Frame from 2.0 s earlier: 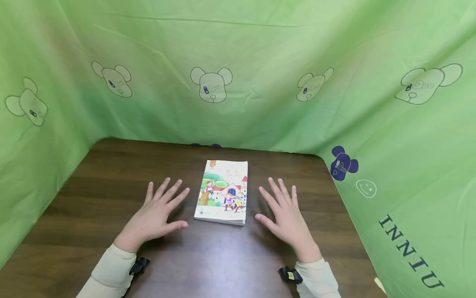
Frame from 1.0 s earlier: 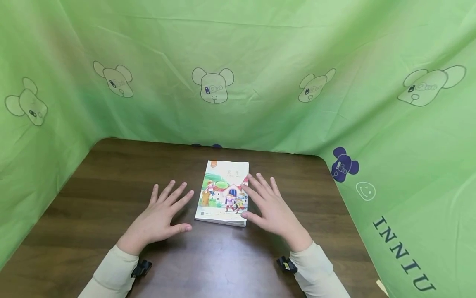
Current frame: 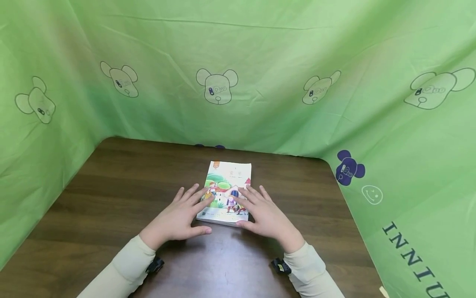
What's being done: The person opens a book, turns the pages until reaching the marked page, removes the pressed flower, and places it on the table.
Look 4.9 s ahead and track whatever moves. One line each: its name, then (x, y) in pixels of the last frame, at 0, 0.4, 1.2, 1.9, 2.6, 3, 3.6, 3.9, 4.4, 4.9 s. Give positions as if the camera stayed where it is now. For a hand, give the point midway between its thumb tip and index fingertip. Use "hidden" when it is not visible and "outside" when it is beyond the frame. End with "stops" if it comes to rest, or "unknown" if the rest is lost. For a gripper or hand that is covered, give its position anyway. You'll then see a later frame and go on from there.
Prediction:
illustrated paperback book: (225, 193) (225, 193) (225, 193) (226, 193) (226, 193) (224, 193) (218, 190) (215, 189) (210, 190) (208, 192)
left hand: (225, 212) (236, 213) (240, 214) (238, 210) (233, 201) (221, 191) (204, 192) (199, 193) (203, 201) (211, 214)
right hand: (247, 210) (248, 212) (250, 216) (259, 206) (256, 212) (254, 215) (250, 220) stops

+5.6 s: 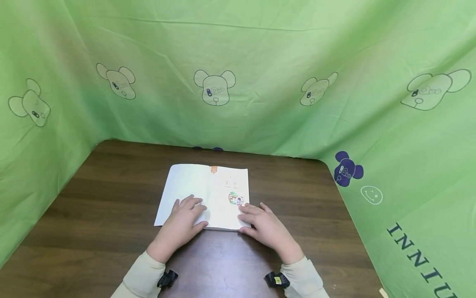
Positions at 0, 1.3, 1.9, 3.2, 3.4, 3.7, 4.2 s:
left hand: (219, 217) (226, 220) (218, 200) (216, 205) (218, 209) (222, 212) (222, 207)
right hand: (253, 224) (259, 208) (258, 212) (251, 223) (251, 222) (248, 222) (248, 210)

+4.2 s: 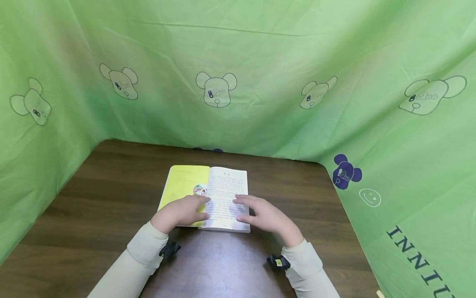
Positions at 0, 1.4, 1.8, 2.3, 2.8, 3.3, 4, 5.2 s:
left hand: (222, 208) (225, 215) (222, 217) (228, 217) (226, 209) (224, 193) (223, 192) (214, 205)
right hand: (247, 211) (253, 222) (256, 222) (252, 212) (255, 197) (258, 198) (251, 210) (245, 219)

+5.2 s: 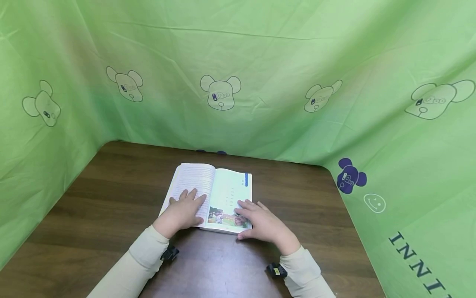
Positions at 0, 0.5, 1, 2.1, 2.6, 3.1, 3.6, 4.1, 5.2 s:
left hand: (217, 208) (226, 214) unknown
right hand: (248, 223) (249, 223) (251, 221) (257, 224) (257, 211) (263, 194) (260, 202) (256, 209) (251, 220)

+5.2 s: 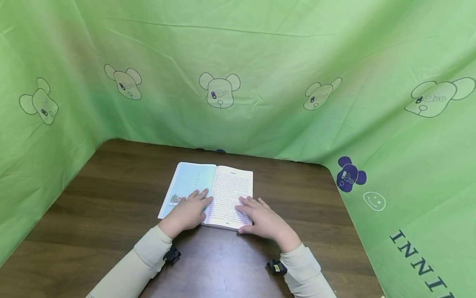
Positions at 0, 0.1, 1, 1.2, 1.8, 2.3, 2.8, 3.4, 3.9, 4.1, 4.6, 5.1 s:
right hand: (250, 219) (250, 219) (250, 221) (251, 221) (257, 221) (256, 211) (257, 204) (258, 206) (253, 219) stops

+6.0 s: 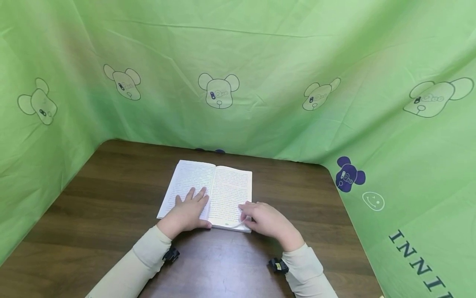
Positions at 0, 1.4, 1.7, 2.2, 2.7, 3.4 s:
left hand: (223, 211) (227, 205) (224, 191) (226, 195) (224, 201) (224, 203)
right hand: (257, 221) (257, 198) (260, 199) (252, 217) (249, 220) unknown

